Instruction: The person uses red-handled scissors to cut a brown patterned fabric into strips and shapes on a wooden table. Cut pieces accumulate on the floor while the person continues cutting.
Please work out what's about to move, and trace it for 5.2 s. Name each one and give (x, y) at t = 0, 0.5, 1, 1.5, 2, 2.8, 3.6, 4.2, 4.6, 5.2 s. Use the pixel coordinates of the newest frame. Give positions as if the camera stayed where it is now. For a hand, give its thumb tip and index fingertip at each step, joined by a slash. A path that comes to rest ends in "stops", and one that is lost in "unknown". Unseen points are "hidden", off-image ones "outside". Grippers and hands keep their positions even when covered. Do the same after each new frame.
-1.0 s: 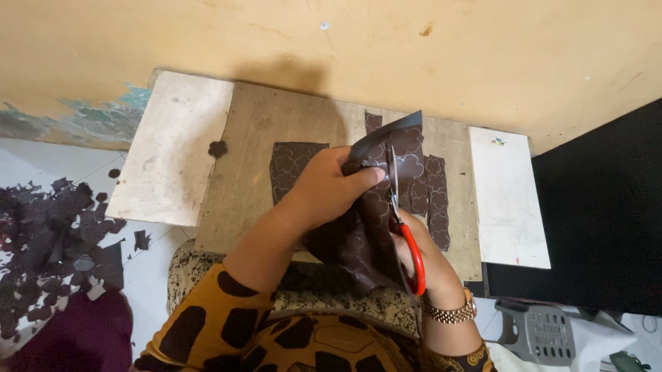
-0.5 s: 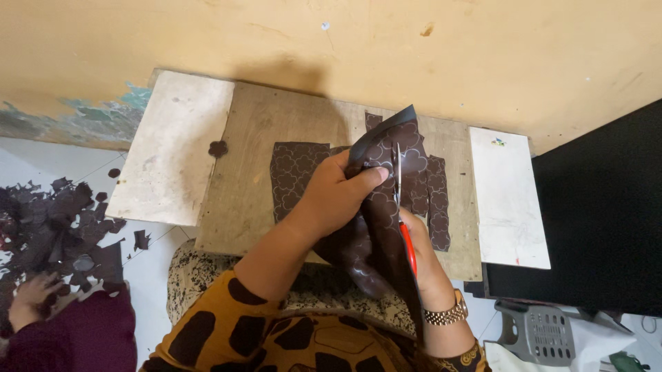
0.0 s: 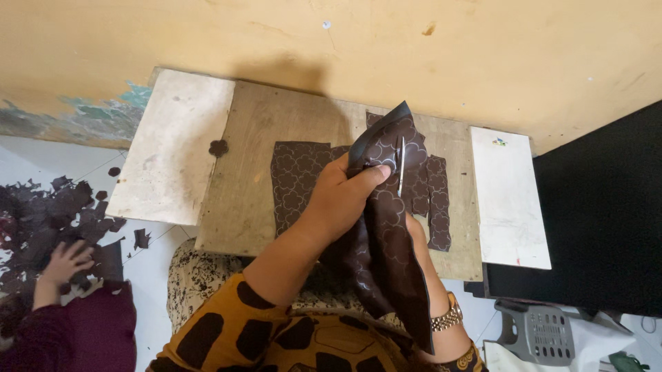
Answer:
red-handled scissors: (400, 186) (403, 186) (403, 184) (403, 215) (399, 215) (397, 222) (398, 221) (402, 223) (401, 223) (398, 210)
large brown patterned fabric sheet: (387, 222) (390, 222) (388, 222) (377, 217) (370, 217) (362, 217) (360, 217) (359, 223) (361, 223) (362, 210)
left hand: (383, 171)/(389, 164) (386, 171)/(391, 168) (385, 169)/(389, 164) (381, 169)/(387, 166) (377, 172)/(384, 167) (377, 174)/(379, 174) (379, 167)/(377, 169) (382, 167)/(373, 167) (382, 166)/(370, 171) (378, 151)/(367, 159)
right hand: (381, 217)/(368, 223) (390, 215)/(369, 222) (388, 214)/(369, 218) (384, 226)/(377, 220) (383, 229)/(377, 227) (383, 235)/(382, 237) (385, 231)/(387, 241) (387, 235)/(387, 234) (386, 238)/(388, 242) (386, 221)/(391, 229)

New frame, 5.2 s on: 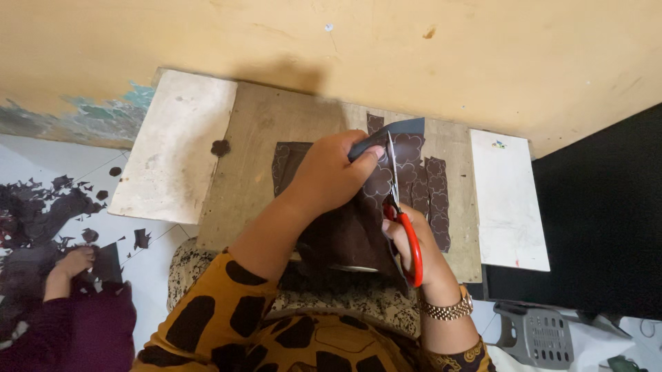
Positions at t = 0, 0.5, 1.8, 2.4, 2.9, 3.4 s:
large brown patterned fabric sheet: (362, 210) (362, 209) (364, 214) (367, 223) (379, 228) (378, 229)
left hand: (378, 152)/(368, 160) (377, 151)/(365, 164) (378, 150)/(373, 160) (377, 163)/(370, 170) (383, 168)/(388, 169) (380, 169)/(384, 177)
right hand: (386, 222)/(391, 229) (389, 223)/(390, 232) (391, 222)/(391, 228) (389, 225)/(369, 213) (385, 224)/(370, 215) (379, 223)/(366, 218)

